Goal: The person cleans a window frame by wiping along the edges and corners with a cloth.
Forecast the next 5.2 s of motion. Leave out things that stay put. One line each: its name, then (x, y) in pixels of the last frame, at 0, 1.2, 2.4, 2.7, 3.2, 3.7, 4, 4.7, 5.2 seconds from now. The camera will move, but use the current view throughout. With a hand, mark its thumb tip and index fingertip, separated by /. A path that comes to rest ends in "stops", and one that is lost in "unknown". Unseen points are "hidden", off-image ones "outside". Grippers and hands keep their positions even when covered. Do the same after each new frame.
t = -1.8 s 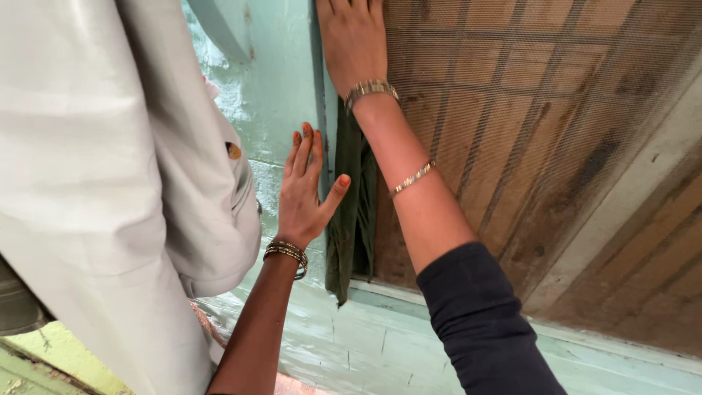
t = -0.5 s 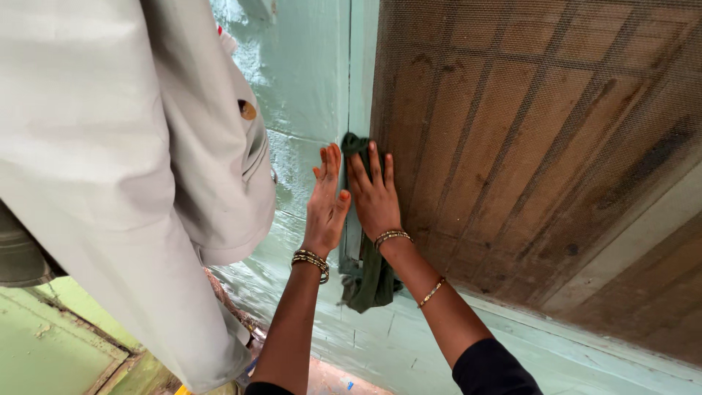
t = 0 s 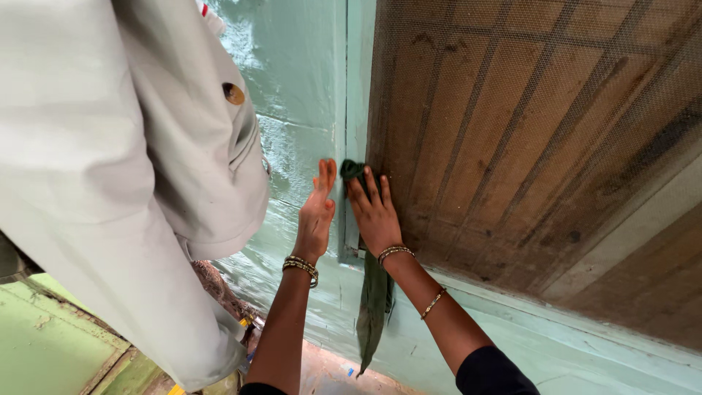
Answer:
dark green cloth: (373, 269) (391, 318) (575, 394) outside outside outside outside outside outside
left hand: (331, 198)/(318, 158) (371, 217)/(334, 183) (615, 368)/(605, 361) (693, 390)/(685, 375) outside outside outside outside outside
right hand: (361, 208)/(351, 185) (409, 285)/(398, 262) (687, 345)/(672, 329) outside outside outside outside outside outside

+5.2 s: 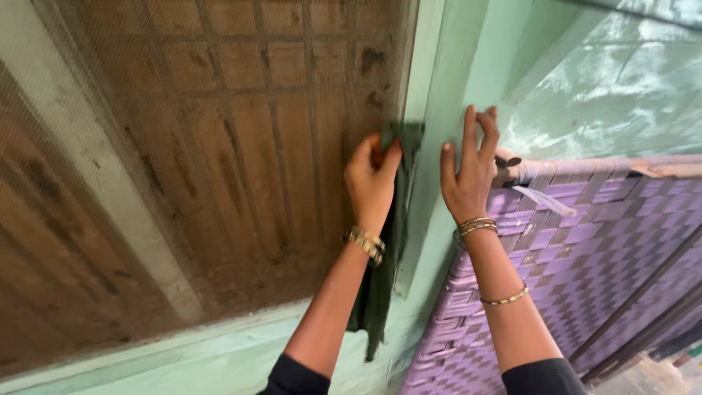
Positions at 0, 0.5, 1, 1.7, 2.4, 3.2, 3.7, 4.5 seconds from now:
dark green cloth: (388, 236) (405, 165) (398, 206) (389, 246) (375, 292) (369, 307) (368, 313) (361, 319)
left hand: (398, 146)/(392, 141) (427, 111)/(439, 68) (412, 174)/(422, 143) (399, 239)/(410, 215) (385, 297)/(396, 273) (381, 323)/(391, 301) (378, 315)/(391, 297) (385, 308)/(381, 292)
right hand: (450, 147)/(469, 115) (434, 162)/(463, 130) (440, 167)/(462, 135) (438, 169)/(461, 142) (428, 171)/(452, 148) (413, 216)/(425, 196) (411, 232)/(418, 214) (415, 233)/(416, 214)

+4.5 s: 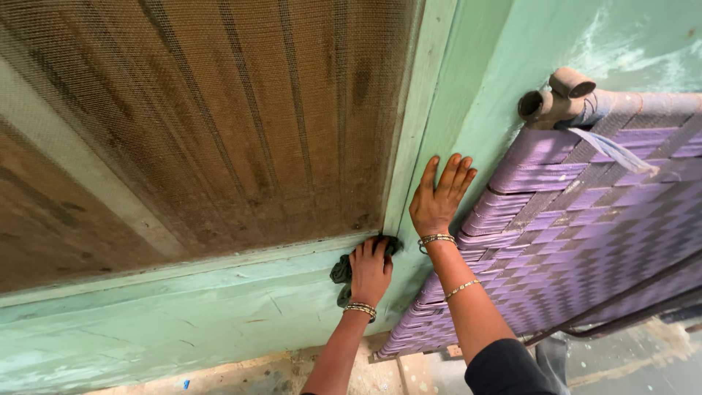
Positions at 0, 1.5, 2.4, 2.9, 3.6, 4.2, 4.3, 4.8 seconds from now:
dark green cloth: (360, 267) (367, 275) (401, 309) (356, 281) (387, 303) (370, 275) (376, 277) (373, 256)
left hand: (387, 257)/(384, 239) (396, 258)/(394, 242) (393, 272)/(390, 267) (383, 260)/(381, 252) (368, 252)/(365, 240) (385, 261)/(389, 235) (391, 265)/(399, 238) (383, 261)/(383, 226)

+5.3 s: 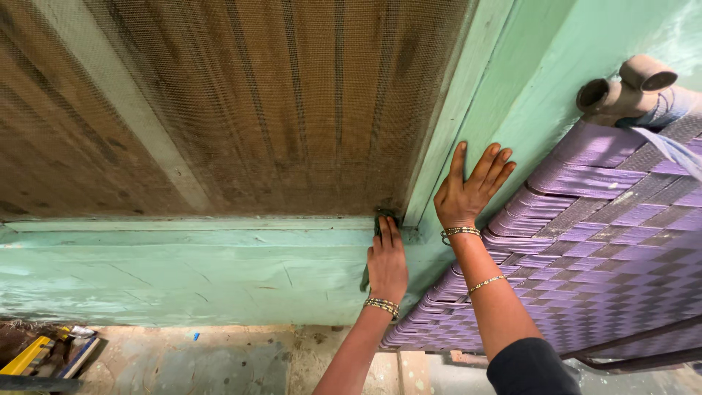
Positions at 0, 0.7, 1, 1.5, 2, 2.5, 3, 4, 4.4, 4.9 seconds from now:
dark green cloth: (381, 244) (385, 255) (378, 270) (315, 261) (323, 254) (353, 269) (366, 263) (352, 293) (336, 325) (289, 389)
left hand: (393, 256)/(388, 220) (403, 270)/(409, 241) (369, 259)/(379, 237) (304, 261)/(310, 234) (347, 257)/(339, 231) (387, 247)/(367, 225) (391, 267)/(394, 245) (367, 293)/(343, 265) (345, 317)/(333, 291) (247, 383)/(237, 345)
right hand: (461, 170)/(463, 142) (461, 169)/(461, 142) (461, 168)/(459, 140) (461, 168)/(458, 140) (460, 167)/(456, 140) (457, 167)/(453, 140) (456, 165)/(451, 139) (406, 240)/(403, 212) (328, 356)/(343, 293) (318, 380)/(328, 370)

